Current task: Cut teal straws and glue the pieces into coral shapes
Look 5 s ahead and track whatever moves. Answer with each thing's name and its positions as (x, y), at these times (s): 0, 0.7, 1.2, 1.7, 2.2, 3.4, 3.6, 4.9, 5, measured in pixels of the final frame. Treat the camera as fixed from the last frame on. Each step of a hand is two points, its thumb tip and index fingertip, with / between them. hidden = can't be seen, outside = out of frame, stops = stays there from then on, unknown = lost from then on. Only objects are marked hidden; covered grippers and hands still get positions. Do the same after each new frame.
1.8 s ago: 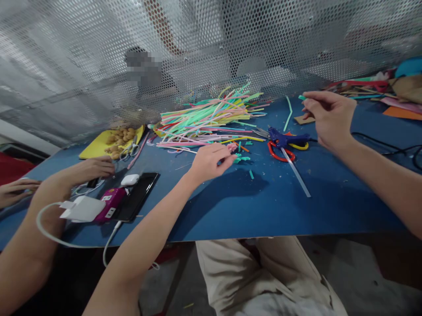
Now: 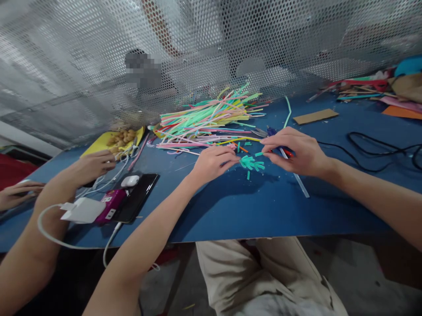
teal coral-shaped sprig: (251, 164) (252, 152) (249, 153) (250, 155) (253, 158) (254, 159) (254, 159) (258, 162) (258, 162)
left hand: (237, 163)/(238, 162) (233, 158)/(243, 153) (236, 156)/(238, 151) (238, 157)/(238, 154) (241, 162)/(241, 157) stops
right hand: (268, 155)/(259, 145) (273, 153)/(268, 136) (272, 151)/(265, 135) (269, 154)/(261, 140) (264, 162)/(256, 155) (262, 160)/(258, 145) (263, 160)/(259, 145) (262, 156)/(260, 155) (262, 157)/(261, 155)

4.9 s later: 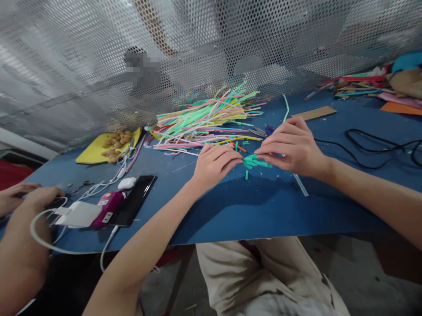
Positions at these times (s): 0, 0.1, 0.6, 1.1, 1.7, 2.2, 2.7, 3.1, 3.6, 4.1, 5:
teal coral-shaped sprig: (255, 162) (255, 162) (258, 164) (254, 163) (254, 162) (254, 159) (250, 152) (248, 150) (247, 152) (246, 142) (251, 146)
left hand: (241, 161)/(240, 158) (241, 162)/(241, 159) (241, 164)/(245, 159) (242, 163)/(243, 159) (241, 162)/(243, 158) (240, 160)/(242, 156) (235, 155)/(236, 151) (234, 155)/(234, 152) (238, 158)/(238, 153) (237, 155)/(236, 161) (240, 158)/(241, 158)
right hand: (260, 156)/(258, 154) (260, 156)/(258, 155) (259, 154)/(260, 153) (259, 152)/(260, 156) (262, 155)/(261, 156) (264, 151)/(263, 152) (258, 157)/(256, 143) (259, 155)/(256, 150) (260, 153)/(261, 154) (260, 153)/(263, 140) (256, 156)/(256, 153)

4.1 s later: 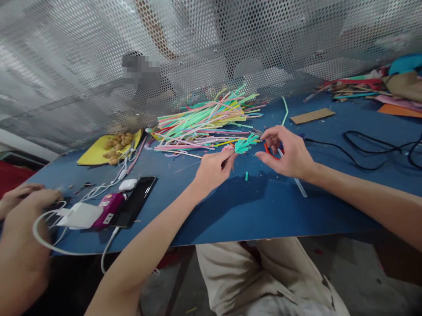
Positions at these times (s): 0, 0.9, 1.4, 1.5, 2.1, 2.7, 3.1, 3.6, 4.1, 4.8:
left hand: (237, 157)/(236, 162) (240, 160)/(241, 159) (240, 161)/(242, 157) (239, 161)/(243, 157) (239, 161)/(242, 158) (239, 160)/(241, 158) (238, 160)/(240, 156) stops
right hand: (259, 155)/(262, 141) (255, 158)/(255, 155) (257, 156)/(257, 156) (257, 157)/(257, 156) (256, 159)/(255, 156) (255, 158)/(253, 158) (254, 158)/(252, 156) (254, 159)/(252, 157) (254, 159)/(253, 159) (255, 159)/(253, 155)

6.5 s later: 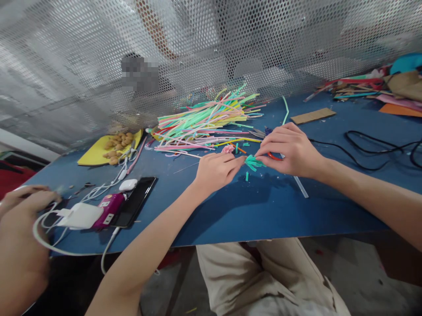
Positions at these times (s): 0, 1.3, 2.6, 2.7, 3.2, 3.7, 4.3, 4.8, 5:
teal coral-shaped sprig: (253, 162) (245, 158) stops
short teal straw piece: (247, 176) (250, 179) (240, 153) stops
blue hot glue gun: (269, 132) (281, 117) (274, 137) (275, 137) (275, 137) (274, 138) (271, 139) (278, 139) (279, 140)
left hand: (240, 165)/(244, 160) (248, 179)/(245, 179) (238, 157)/(237, 161) (239, 157)/(237, 161) (240, 157)/(237, 161) (239, 157)/(236, 161) (240, 157)/(238, 162) (239, 156)/(238, 159) (240, 156)/(239, 157)
right hand: (260, 157)/(260, 158) (286, 129)/(283, 118) (278, 139)/(282, 155) (278, 139)/(283, 155) (278, 140)/(285, 157) (277, 140)/(286, 157) (272, 142)/(281, 156) (284, 142)/(280, 127) (272, 142)/(267, 132)

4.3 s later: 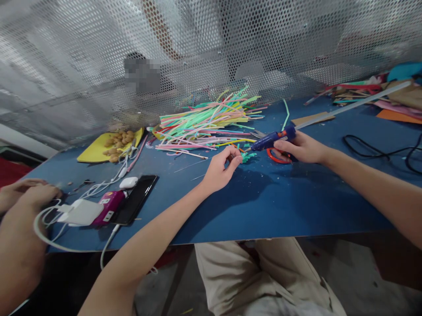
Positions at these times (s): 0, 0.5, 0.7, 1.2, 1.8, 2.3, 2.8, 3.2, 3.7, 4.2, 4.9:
teal coral-shaped sprig: (248, 157) (248, 157) (248, 157) (248, 157) (248, 157) (245, 155) (247, 148) (247, 141) (254, 141) (258, 141) (262, 143)
short teal straw piece: (243, 154) (242, 153) (242, 152) (247, 159) (256, 151) (257, 146) (263, 140) (259, 145) (257, 150) stops
left hand: (242, 157)/(239, 161) (241, 156)/(239, 159) (242, 156)/(241, 157) (247, 160)/(247, 160) (238, 161)/(235, 157) (233, 157)/(235, 158) (233, 154)/(236, 153) (234, 150)/(235, 151) (239, 153)/(239, 156) (240, 153)/(240, 155) (241, 155)/(241, 152)
right hand: (274, 143)/(282, 157) (284, 144)/(281, 129) (273, 144)/(268, 133) (251, 162)/(248, 165) (263, 152)/(263, 153) (266, 146)/(265, 147) (271, 141)/(272, 143) (267, 147)/(273, 151) (266, 154)/(273, 158) (265, 155)/(273, 160) (263, 156)/(270, 161)

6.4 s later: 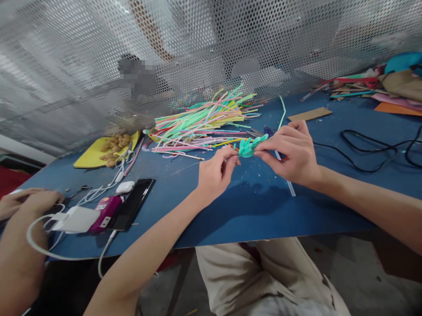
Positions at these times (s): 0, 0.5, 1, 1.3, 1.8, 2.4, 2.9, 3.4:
teal coral-shaped sprig: (251, 147) (250, 146) (246, 147) (244, 152) (244, 152) (254, 154) stops
left hand: (234, 158)/(236, 155) (234, 158)/(236, 155) (230, 153)/(232, 154) (232, 155)/(233, 156) (235, 156)/(235, 167) (237, 161)/(241, 155) stops
right hand: (257, 151)/(257, 153) (256, 151)/(260, 151) (261, 150)/(257, 135) (258, 154)/(255, 149) (261, 150)/(257, 153) (251, 169)/(245, 141) (252, 169)/(244, 151) (252, 168)/(248, 153)

